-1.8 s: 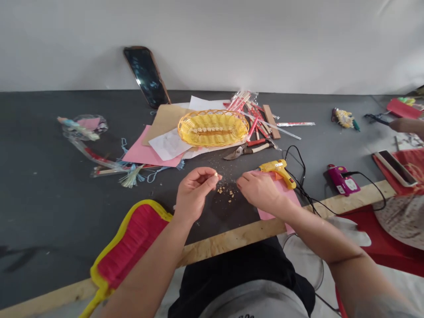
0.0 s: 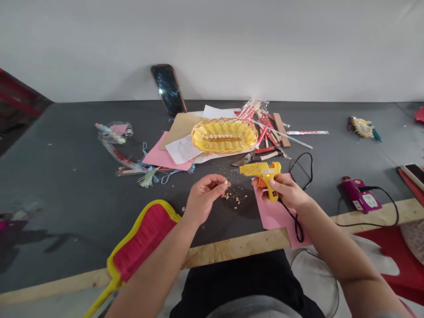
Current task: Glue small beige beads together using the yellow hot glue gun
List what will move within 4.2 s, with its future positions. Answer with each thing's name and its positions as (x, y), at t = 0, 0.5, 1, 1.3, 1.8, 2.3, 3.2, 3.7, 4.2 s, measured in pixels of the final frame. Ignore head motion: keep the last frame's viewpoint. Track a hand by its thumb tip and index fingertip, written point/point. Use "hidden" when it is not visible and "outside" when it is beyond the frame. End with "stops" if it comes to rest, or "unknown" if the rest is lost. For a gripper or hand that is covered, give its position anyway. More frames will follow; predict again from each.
yellow hot glue gun: (264, 173) (261, 176) (261, 180) (259, 181) (259, 181) (259, 180) (258, 181) (259, 180) (283, 162)
right hand: (268, 180)/(258, 182) (266, 182)/(255, 189) (267, 188)/(257, 194) (265, 189)/(256, 197) (264, 189)/(260, 199) (264, 189)/(262, 201) (264, 190)/(263, 201) (264, 188)/(259, 197) (286, 164)/(285, 162)

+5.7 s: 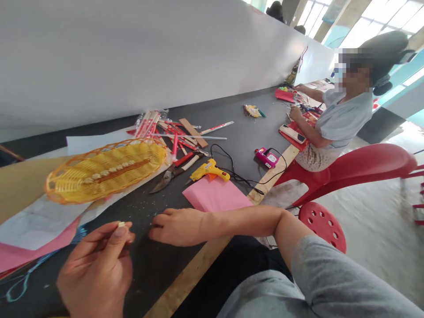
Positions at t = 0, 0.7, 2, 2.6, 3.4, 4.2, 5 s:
small beige bead cluster: (122, 224) (118, 227) (118, 224) (146, 222) (151, 225) (150, 226) (149, 229)
small beige bead: hidden hidden hidden (152, 215) (150, 225) (151, 224) hidden
left hand: (136, 224)/(120, 223) (123, 226)/(115, 227) (130, 226)/(116, 222) (148, 225)/(142, 222) (152, 226)/(151, 224) (152, 226)/(148, 225) (150, 228)/(149, 229)
right hand: (160, 234)/(158, 237) (182, 204)/(175, 208) (151, 232)/(148, 233) (153, 213)/(149, 217) (146, 226)/(156, 220) (151, 223)/(154, 226) (143, 226)/(151, 231)

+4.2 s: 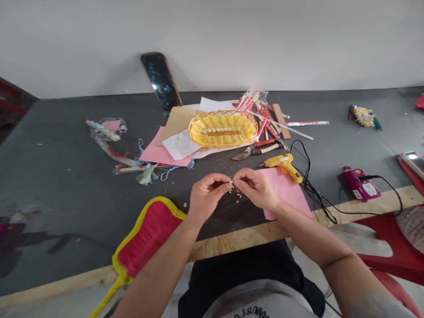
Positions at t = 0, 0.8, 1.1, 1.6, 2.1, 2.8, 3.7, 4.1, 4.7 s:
small beige bead cluster: (231, 182) (231, 185) (231, 186) (233, 189) (234, 190) (230, 183) hidden hidden (234, 181)
left hand: (233, 183)/(229, 181) (231, 184)/(231, 185) (231, 185)/(231, 188) (236, 190)/(233, 190) (237, 192)/(236, 190) (231, 184)/(232, 183) (234, 187)/(231, 192) (234, 187)/(233, 187) (230, 184)/(233, 185)
right hand: (235, 181)/(234, 184) (232, 181)/(230, 186) (232, 185)/(232, 190) (232, 189)/(233, 193) (233, 191)/(233, 191) (235, 184)/(233, 178) (234, 188)/(228, 187) (235, 187)/(228, 187) (235, 179)/(237, 191)

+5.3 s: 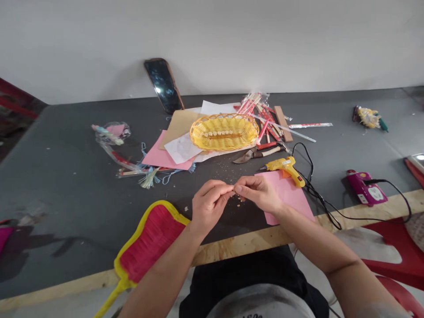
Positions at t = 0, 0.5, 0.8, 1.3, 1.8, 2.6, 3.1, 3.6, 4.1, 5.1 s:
right hand: (234, 187)/(236, 196) (234, 187)/(237, 195) (237, 182)/(237, 194) (237, 183)/(229, 182) (236, 184)/(231, 184) (234, 185)/(236, 187) (235, 185)/(236, 186) (233, 188)/(228, 190) (233, 189)/(226, 191) (240, 180)/(232, 175)

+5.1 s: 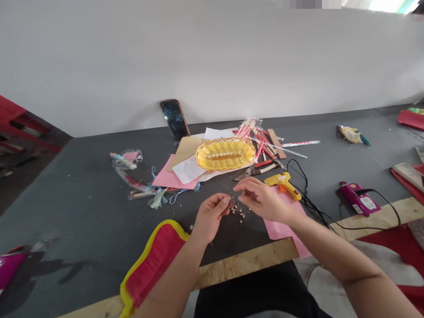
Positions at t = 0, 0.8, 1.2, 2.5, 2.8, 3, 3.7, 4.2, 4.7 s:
yellow woven basket: (225, 154) (226, 133) (213, 151) stops
left hand: (230, 197)/(230, 200) (234, 200)/(233, 202) (233, 200)/(232, 202) (239, 202)/(233, 201) (235, 202)/(235, 205) (236, 202)/(236, 207) (231, 198)/(231, 202) (226, 194)/(223, 207) (234, 200)/(231, 201)
right hand: (242, 195)/(234, 191) (244, 148)/(245, 149) (234, 162)/(233, 161) (241, 196)/(244, 203) (237, 206)/(232, 198) (236, 205)/(230, 203) (238, 205)/(233, 204) (239, 204)/(233, 203) (239, 202)/(234, 202)

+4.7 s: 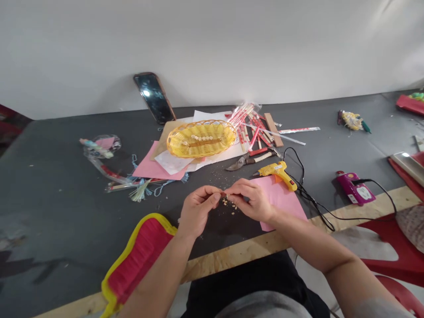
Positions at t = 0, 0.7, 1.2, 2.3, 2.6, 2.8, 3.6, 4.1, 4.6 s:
left hand: (223, 194)/(220, 194) (226, 197)/(227, 201) (227, 198)/(228, 201) (225, 198)/(226, 202) (226, 198)/(226, 199) (226, 197)/(225, 200) (222, 195)/(225, 201) (222, 196)/(221, 197) (221, 198)/(217, 197)
right hand: (229, 196)/(223, 196) (226, 201)/(222, 198) (225, 202)/(221, 199) (225, 201)/(221, 198) (226, 199)/(226, 198) (228, 197)/(225, 198) (226, 199)/(221, 198) (237, 187)/(230, 180) (275, 188)/(268, 185)

